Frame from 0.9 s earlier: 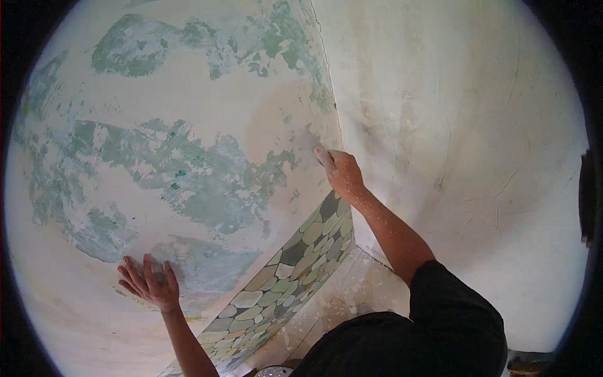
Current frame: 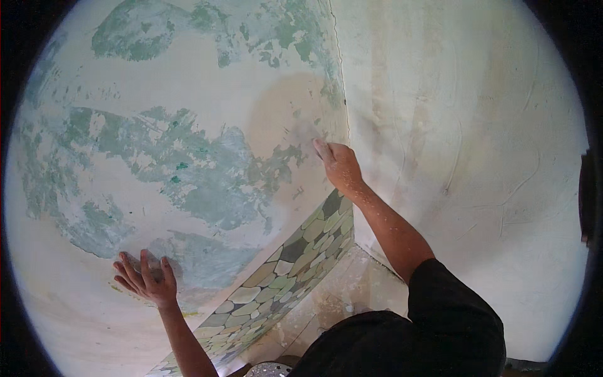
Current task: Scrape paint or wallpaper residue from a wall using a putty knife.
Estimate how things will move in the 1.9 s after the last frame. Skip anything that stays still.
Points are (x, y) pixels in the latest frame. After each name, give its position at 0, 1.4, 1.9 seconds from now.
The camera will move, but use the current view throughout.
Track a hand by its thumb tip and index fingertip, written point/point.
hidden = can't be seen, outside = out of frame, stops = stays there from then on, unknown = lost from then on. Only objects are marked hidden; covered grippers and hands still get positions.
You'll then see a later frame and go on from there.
putty knife: (314, 140) (303, 151) (314, 151)
right hand: (319, 141)/(329, 160) (308, 153)/(323, 172) (317, 152)/(331, 170)

